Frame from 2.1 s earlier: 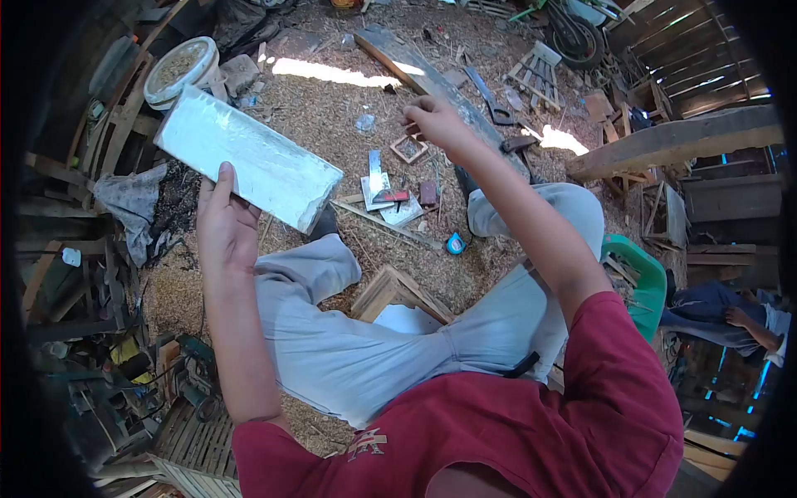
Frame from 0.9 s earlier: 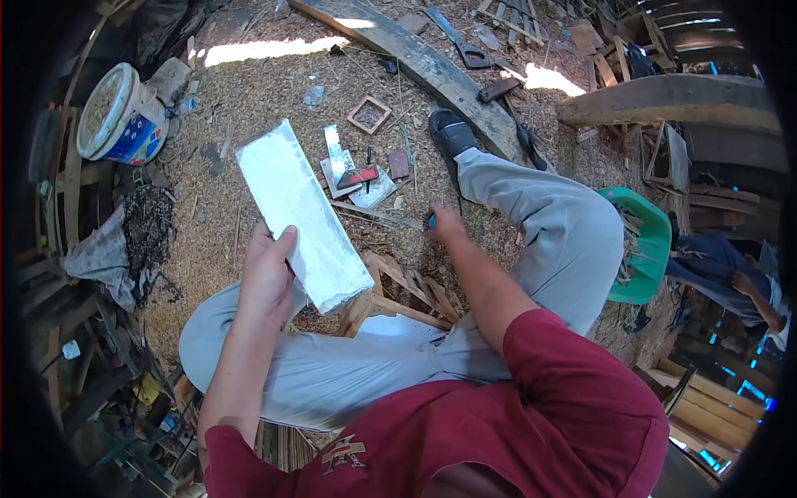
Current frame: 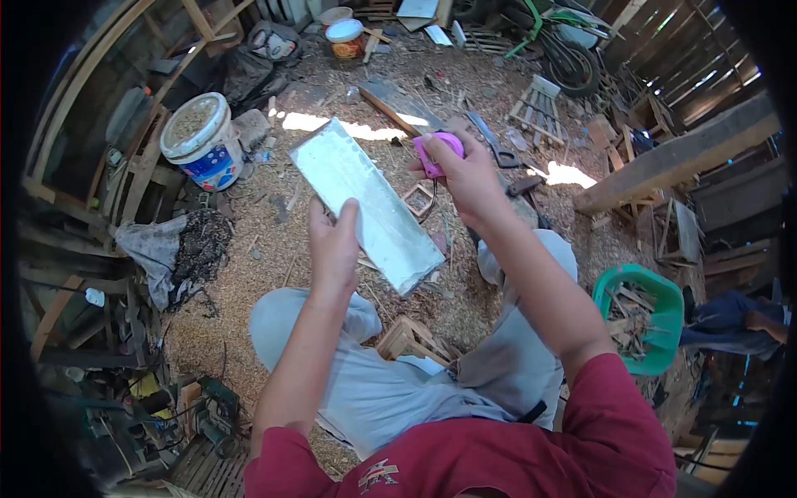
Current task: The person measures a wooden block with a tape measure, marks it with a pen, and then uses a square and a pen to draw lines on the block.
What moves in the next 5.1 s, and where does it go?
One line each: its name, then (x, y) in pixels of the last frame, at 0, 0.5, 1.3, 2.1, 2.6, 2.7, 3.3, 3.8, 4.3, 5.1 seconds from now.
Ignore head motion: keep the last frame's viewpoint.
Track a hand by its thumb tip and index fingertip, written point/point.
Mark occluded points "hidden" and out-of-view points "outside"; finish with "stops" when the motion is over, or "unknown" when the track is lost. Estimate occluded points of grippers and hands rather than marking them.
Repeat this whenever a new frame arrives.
white-faced rectangular wooden block: (367, 205) (360, 183) (385, 201) (354, 193) (364, 198) (364, 198) (374, 181) (379, 181) (376, 184) (374, 186)
pink and blue tape measure: (440, 152) (384, 151) (369, 174) (396, 192) (409, 215) (410, 216) (422, 199) (415, 202) (410, 209) (403, 212)
left hand: (349, 198)/(345, 186) (338, 170)/(352, 163) (349, 168)/(363, 168) (312, 171)/(326, 169) (327, 175)/(343, 181) (329, 173)/(347, 181) (353, 167)/(338, 186) (356, 167)/(356, 164) (339, 165)/(352, 167) (339, 167)/(349, 164)
right hand: (424, 133)/(423, 135) (375, 149)/(389, 124) (367, 192)/(364, 160) (398, 206)/(397, 182) (392, 210)/(401, 218) (392, 211)/(402, 217) (399, 178)/(401, 187) (392, 182)/(393, 192) (386, 188)/(393, 199) (382, 193)/(391, 202)

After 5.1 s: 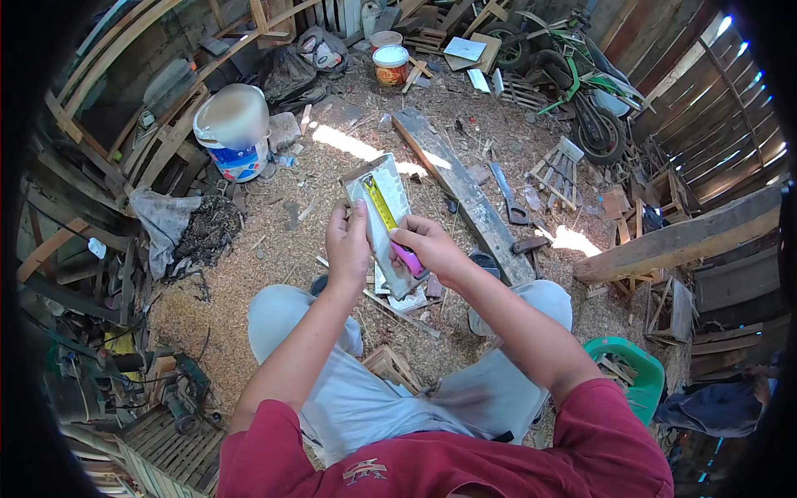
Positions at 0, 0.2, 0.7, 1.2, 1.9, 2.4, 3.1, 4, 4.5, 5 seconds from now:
white-faced rectangular wooden block: (385, 225) (385, 227) (386, 234) (387, 236) (382, 236) (376, 256) (346, 279) (363, 257) (376, 249) (386, 244)
pink and blue tape measure: (406, 256) (406, 258) (406, 264) (405, 266) (406, 265) (434, 237) (433, 240) (423, 256) (421, 264) (411, 270)
left hand: (357, 201)/(367, 200) (355, 203)/(366, 201) (356, 204)/(367, 204) (363, 201)/(371, 203) (350, 199)/(361, 201) (332, 194)/(356, 197) (363, 208)/(363, 228) (308, 203)/(337, 204) (321, 203)/(332, 201) (333, 204)/(349, 207)
right hand: (391, 233)/(397, 243) (391, 235)/(397, 246) (389, 240)/(396, 250) (391, 243)/(396, 254) (391, 241)/(397, 251) (426, 211)/(430, 221) (423, 211)/(429, 222) (411, 231)/(416, 240) (405, 240)/(411, 249) (396, 246)/(399, 257)

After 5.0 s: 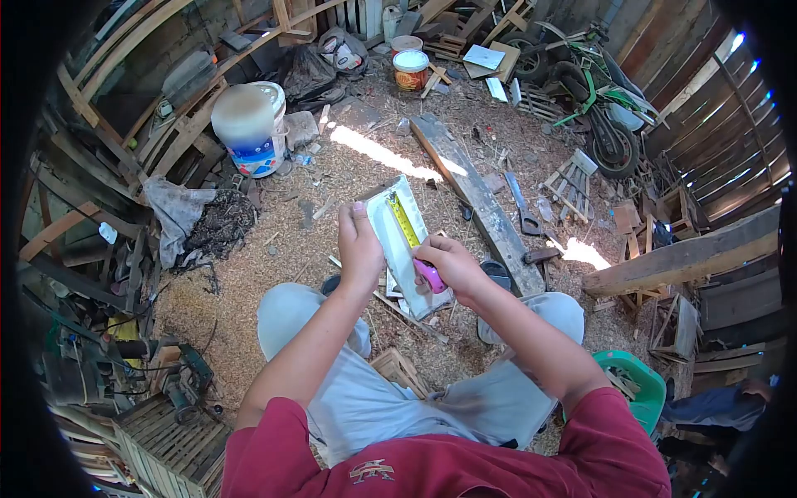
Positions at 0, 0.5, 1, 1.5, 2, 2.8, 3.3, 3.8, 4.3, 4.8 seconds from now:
left hand: (354, 204)/(370, 209) (359, 204)/(372, 212) (364, 202)/(378, 210) (359, 204)/(358, 196) (366, 207)/(372, 195) (397, 207)/(388, 208) stops

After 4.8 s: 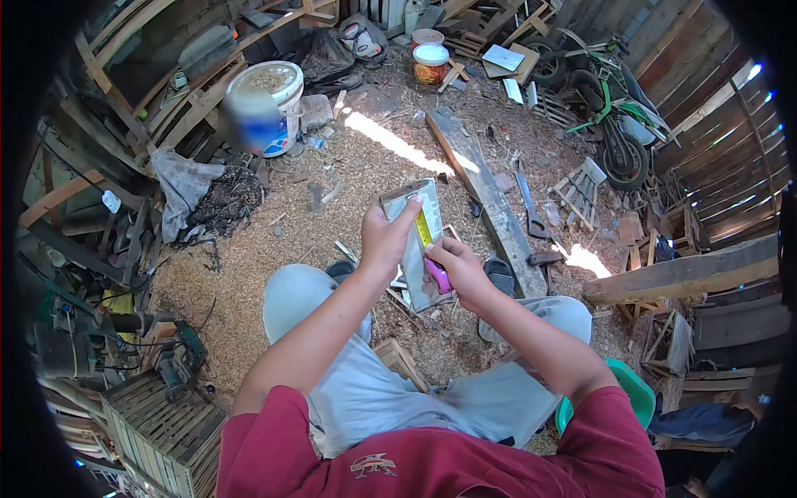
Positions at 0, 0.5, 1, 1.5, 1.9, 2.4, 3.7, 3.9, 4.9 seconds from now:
white-faced rectangular wooden block: (417, 243) (414, 238) (408, 236) (399, 227) (396, 225) (392, 223) (393, 223) (392, 223) (399, 237)
pink and blue tape measure: (437, 274) (435, 271) (429, 271) (426, 247) (422, 247) (416, 246) (422, 249) stops
left hand: (417, 198)/(410, 195) (413, 194)/(407, 191) (405, 190)/(398, 188) (389, 182)/(382, 179) (386, 179)/(380, 175) (379, 175)/(374, 174) (378, 183)/(376, 178) (377, 183)/(375, 178) (393, 191)/(387, 188)
right hand: (427, 246)/(430, 258) (426, 243)/(427, 254) (413, 249)/(417, 251) (413, 252)/(432, 235) (412, 258)/(426, 229) (411, 262)/(414, 235) (416, 260)/(421, 237) (416, 260)/(424, 234) (416, 262)/(426, 240)

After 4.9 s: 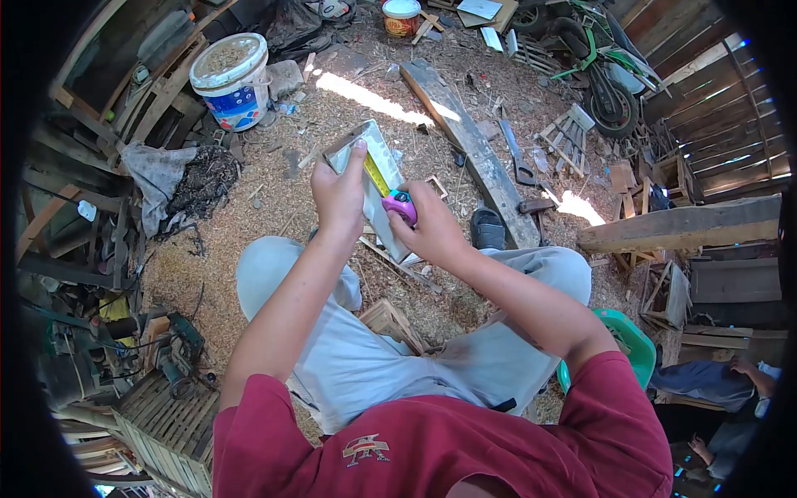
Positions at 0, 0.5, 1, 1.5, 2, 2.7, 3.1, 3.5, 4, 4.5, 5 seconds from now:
white-faced rectangular wooden block: (372, 192) (376, 198) (389, 193) (388, 189) (389, 187) (416, 174) (412, 195) (419, 215) (421, 220) (393, 185) (384, 202)
pink and blue tape measure: (400, 207) (407, 202) (411, 195) (421, 194) (434, 189) (476, 172) (443, 182) (424, 188) (414, 198) (435, 205) (434, 239)
left hand: (360, 143)/(355, 140) (364, 145)/(353, 141) (376, 145)/(370, 141) (360, 142)/(367, 141) (346, 137)/(358, 133) (387, 157)/(382, 138) (390, 170)/(391, 152) (402, 178)/(407, 179) (400, 178)/(404, 190) (352, 147)/(363, 148) (347, 165)/(358, 167)
right hand: (393, 217)/(403, 193) (400, 210)/(413, 191) (404, 204)/(419, 184) (410, 201)/(427, 184) (414, 193)/(431, 189) (448, 184)/(455, 172) (434, 192)/(449, 163) (413, 200)/(434, 168) (404, 209)/(422, 179) (418, 206)/(428, 216) (427, 232)/(427, 246)

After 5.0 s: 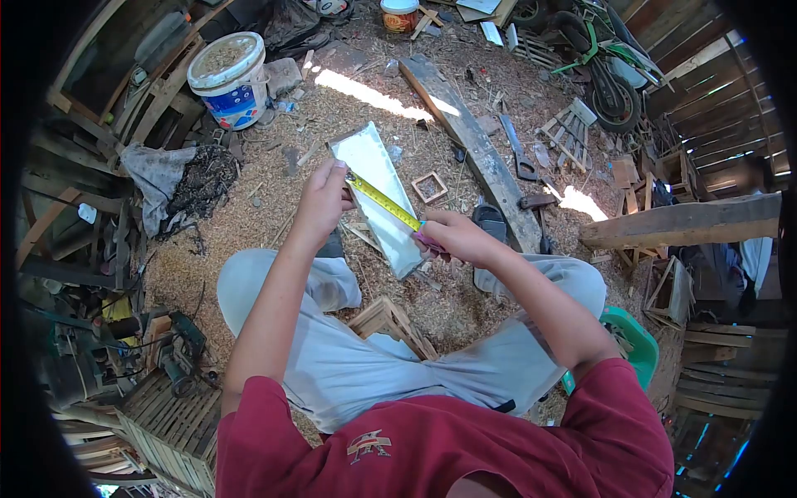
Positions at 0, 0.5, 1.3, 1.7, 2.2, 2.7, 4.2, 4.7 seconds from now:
white-faced rectangular wooden block: (379, 199) (365, 197) (353, 179) (367, 176) (353, 171) (352, 176) stops
pink and blue tape measure: (430, 237) (430, 244) (425, 248) (407, 244) (402, 234) (398, 243) (395, 253) (397, 254)
left hand: (341, 162)/(353, 164) (324, 163)/(334, 166) (319, 158)/(310, 160) (324, 145)/(335, 142) (311, 145)/(330, 130) (305, 150)/(331, 131) (294, 149)/(324, 114) (278, 152)/(326, 112)
right hand: (423, 229)/(423, 244) (420, 237)/(421, 248) (419, 229)/(414, 244) (399, 225)/(397, 242) (394, 215)/(390, 230) (389, 222)/(388, 241) (385, 236)/(383, 252) (387, 239)/(384, 254)

